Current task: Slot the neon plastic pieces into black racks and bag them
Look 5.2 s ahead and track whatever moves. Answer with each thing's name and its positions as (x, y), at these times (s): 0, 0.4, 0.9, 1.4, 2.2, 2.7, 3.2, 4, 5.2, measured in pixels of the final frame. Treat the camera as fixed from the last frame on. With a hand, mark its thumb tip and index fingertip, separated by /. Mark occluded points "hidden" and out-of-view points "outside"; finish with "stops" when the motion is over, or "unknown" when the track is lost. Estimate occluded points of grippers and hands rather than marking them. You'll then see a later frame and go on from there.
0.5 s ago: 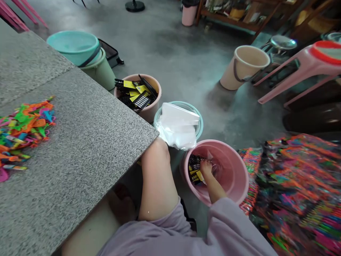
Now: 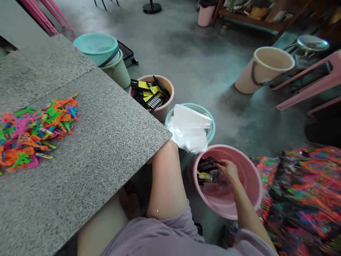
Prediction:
black plastic rack: (208, 165) (171, 168) (101, 175) (101, 175) (101, 175) (101, 175) (101, 175) (92, 198) (71, 200)
small pile of neon toy guns: (36, 132) (36, 132) (36, 132) outside (46, 156) (41, 157) (34, 157) (5, 173) (5, 173)

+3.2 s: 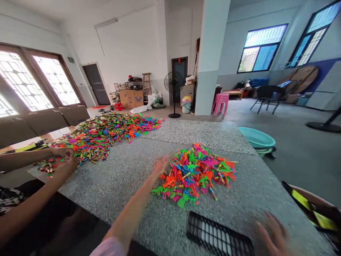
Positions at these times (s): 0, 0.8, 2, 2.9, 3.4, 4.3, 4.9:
black plastic rack: (218, 236) (202, 248) (215, 241) stops
blue and green toy guns: hidden hidden (222, 234) (217, 251) (217, 244) (216, 247) (214, 255)
left hand: (170, 166)/(168, 161) outside/(197, 245) unknown

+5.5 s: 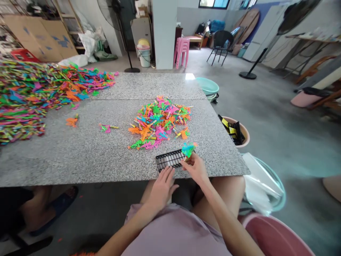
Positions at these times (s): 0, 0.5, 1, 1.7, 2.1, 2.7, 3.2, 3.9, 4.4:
blue and green toy guns: (188, 149) (161, 162) (159, 162) (155, 163) stops
orange and green toy guns: (183, 134) (183, 134) (177, 129) (168, 150) (156, 157) (157, 155) stops
pink and blue toy guns: hidden hidden hidden hidden hidden (187, 135) (189, 131) (175, 160) (162, 164)
left hand: (176, 181)/(173, 167) (180, 190)/(176, 175) (162, 174)/(157, 170) (158, 170)/(158, 170) (159, 171)/(160, 170) (160, 170)/(160, 169) (161, 171)/(160, 169) (161, 172)/(160, 169) (157, 174)/(155, 165)
right hand: (178, 162)/(181, 161) (161, 171)/(161, 169) (176, 134)/(181, 130) (161, 155)/(162, 150) (159, 156)/(155, 153) (193, 132)/(187, 126) (184, 140)/(188, 140) (165, 168)/(166, 167) (166, 172)/(162, 166)

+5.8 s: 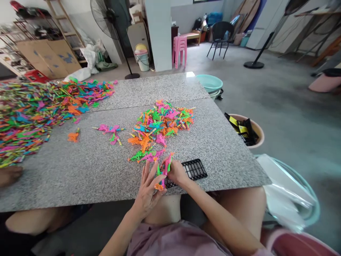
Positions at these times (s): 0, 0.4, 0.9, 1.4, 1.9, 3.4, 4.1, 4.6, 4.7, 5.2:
black plastic rack: (185, 173) (184, 173) (184, 178) (177, 178) (179, 177) (180, 176) (180, 176) (178, 178) (178, 177) (181, 176)
pink and green toy guns: (167, 165) (167, 162) (160, 172) hidden hidden hidden hidden hidden hidden hidden
pink toy gun: hidden hidden hidden hidden (188, 142) (185, 171) (165, 178) (162, 181) stops
pink toy gun: hidden hidden hidden hidden (160, 140) (160, 140) (160, 140) (159, 140) (160, 139) (189, 142)
right hand: (165, 169)/(162, 166) (164, 169)/(162, 167) (163, 173)/(158, 167) (163, 155)/(156, 154) (204, 142)/(193, 135) (177, 180)/(178, 180) (168, 187)/(164, 183) (161, 145)/(162, 139) (163, 145)/(163, 140) (200, 145)/(195, 139)

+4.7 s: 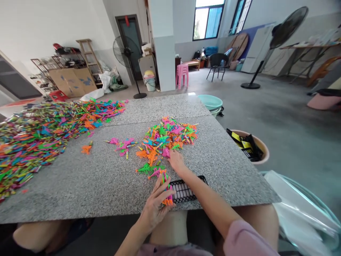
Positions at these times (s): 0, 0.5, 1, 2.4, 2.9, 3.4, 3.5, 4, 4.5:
black plastic rack: (185, 190) (188, 189) (188, 191) (185, 190) (182, 190) (184, 189) (183, 189) (182, 190) (178, 192)
pink toy gun: (166, 153) (194, 156) (189, 161) (169, 183) (166, 185) (166, 186) (166, 186) hidden hidden
green and pink toy guns: hidden hidden hidden hidden (170, 164) (178, 193) (177, 193) (168, 192) (164, 200)
green toy gun: (145, 169) (145, 169) (145, 169) (145, 169) (145, 169) (145, 169) (145, 169) (145, 169) (158, 166)
left hand: (173, 206)/(174, 193) (171, 202)/(174, 192) (170, 202)/(173, 192) (172, 204)/(174, 194) (170, 205)/(171, 195) (169, 203)/(171, 194) (168, 203)/(171, 193) (171, 203)/(172, 192) (166, 213)/(168, 200)
right hand: (169, 159)/(169, 154) (204, 159)/(199, 153) (194, 168)/(194, 168) (169, 181)/(165, 180) (175, 166)/(172, 165) (172, 202)/(173, 201) (172, 202)/(172, 199) (172, 180)/(166, 178) (159, 173)/(159, 166)

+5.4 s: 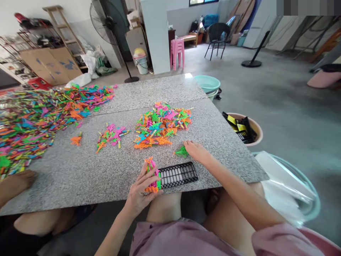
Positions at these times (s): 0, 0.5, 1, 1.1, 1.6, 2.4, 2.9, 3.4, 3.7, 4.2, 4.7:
green toy gun: (182, 151) (179, 150) (160, 174) (159, 171) (156, 172) (157, 170) (157, 172) (156, 173) hidden hidden hidden
orange toy gun: hidden hidden hidden hidden (163, 143) (195, 140) (177, 172) (170, 179) (163, 184) (160, 184) (155, 185)
blue and orange toy guns: hidden hidden hidden hidden hidden hidden hidden hidden hidden (145, 139) (171, 152)
left hand: (160, 189)/(160, 180) (159, 189)/(160, 180) (160, 189)/(161, 181) (160, 188)/(161, 180) (160, 189)/(159, 179) (159, 189)/(161, 181) (159, 193)/(162, 178) (159, 195)/(163, 173) (162, 190)/(165, 179) (165, 191)/(165, 181) (158, 192)/(161, 182)
right hand: (190, 148)/(185, 148) (176, 160)/(173, 158) (161, 172)/(158, 170) (159, 172)/(156, 171) (172, 144)/(168, 143) (186, 147)/(188, 142) (169, 186)/(169, 184) (165, 186)/(163, 183) (168, 185)/(163, 182) (150, 144)/(144, 143) (179, 150)/(173, 149)

